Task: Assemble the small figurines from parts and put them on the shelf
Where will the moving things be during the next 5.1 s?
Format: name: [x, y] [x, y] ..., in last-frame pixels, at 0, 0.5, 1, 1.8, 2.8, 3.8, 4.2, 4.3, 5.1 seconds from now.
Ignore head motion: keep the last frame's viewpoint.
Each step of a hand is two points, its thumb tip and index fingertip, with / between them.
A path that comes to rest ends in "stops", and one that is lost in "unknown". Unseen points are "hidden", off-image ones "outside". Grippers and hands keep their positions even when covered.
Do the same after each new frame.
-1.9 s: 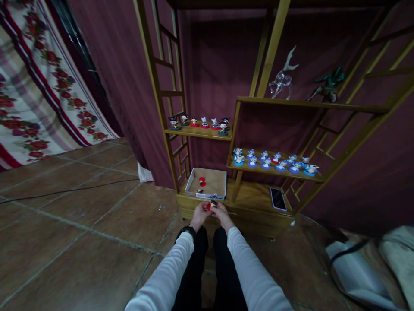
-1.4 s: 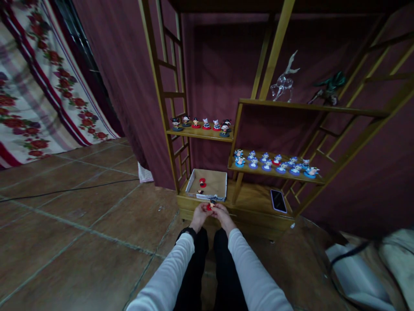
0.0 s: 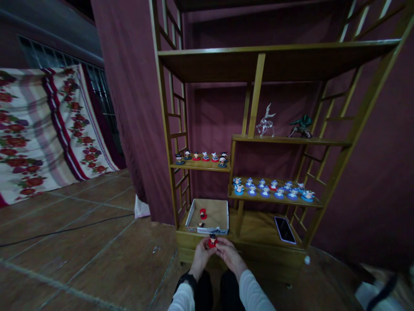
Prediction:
black-haired figurine on red base: [212, 241] [211, 241] [213, 241] [197, 230] [202, 207] [205, 230] stops
left hand: [217, 249]/[213, 240] [217, 250]/[212, 240] [218, 249]/[213, 242] [204, 234]/[196, 229] [204, 212]/[203, 205] [204, 237]/[202, 230] [203, 233]/[205, 231] [203, 233]/[205, 230] [208, 234]/[206, 227]
right hand: [218, 246]/[218, 240] [218, 247]/[218, 241] [220, 245]/[218, 240] [219, 245]/[219, 241] [218, 244]/[217, 241] [210, 235]/[208, 232] [212, 231]/[207, 233] [212, 231]/[208, 232] [208, 232]/[209, 224]

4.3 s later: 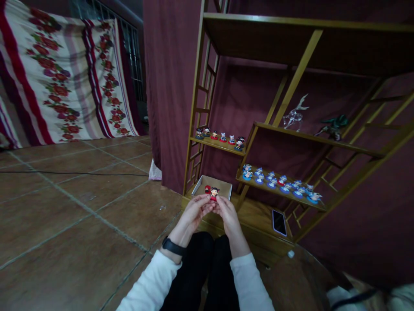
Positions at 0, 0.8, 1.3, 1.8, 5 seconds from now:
black-haired figurine on red base: [213, 194] [212, 197] [215, 193] [217, 184] hidden
left hand: [211, 197]/[212, 196] [214, 200]/[213, 194] [217, 196]/[216, 191] [221, 191]/[217, 182] unknown
right hand: [218, 197]/[214, 198] [215, 198]/[216, 193] [217, 194]/[218, 190] [222, 188]/[221, 182] [225, 226]/[220, 225]

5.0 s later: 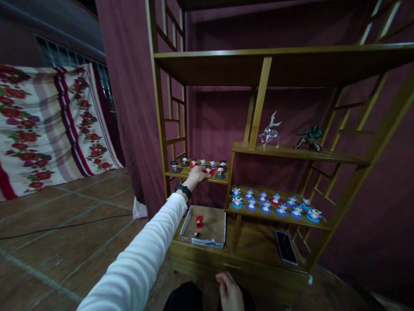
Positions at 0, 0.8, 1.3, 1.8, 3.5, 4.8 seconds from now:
figurine body with red base: [199, 220] [199, 220] [199, 220] [199, 220] [206, 219] [203, 263]
black-haired figurine head: hidden hidden hidden hidden [216, 219] [207, 257]
right hand: [222, 282]/[216, 282] [222, 281]/[216, 279] [222, 266]/[216, 263] [209, 225]/[205, 223] [217, 218]/[217, 219] [205, 257]/[207, 252]

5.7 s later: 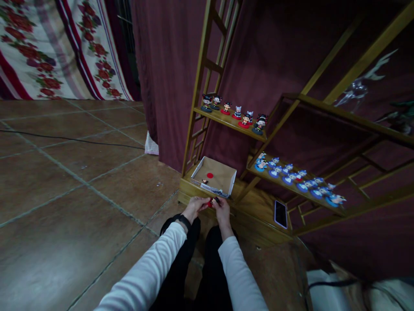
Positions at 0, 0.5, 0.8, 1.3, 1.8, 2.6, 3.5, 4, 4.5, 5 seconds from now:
left hand: [211, 199]/[208, 201] [211, 199]/[208, 201] [210, 200]/[209, 199] [213, 203]/[211, 200] [214, 203]/[211, 202] [214, 205]/[212, 203] stops

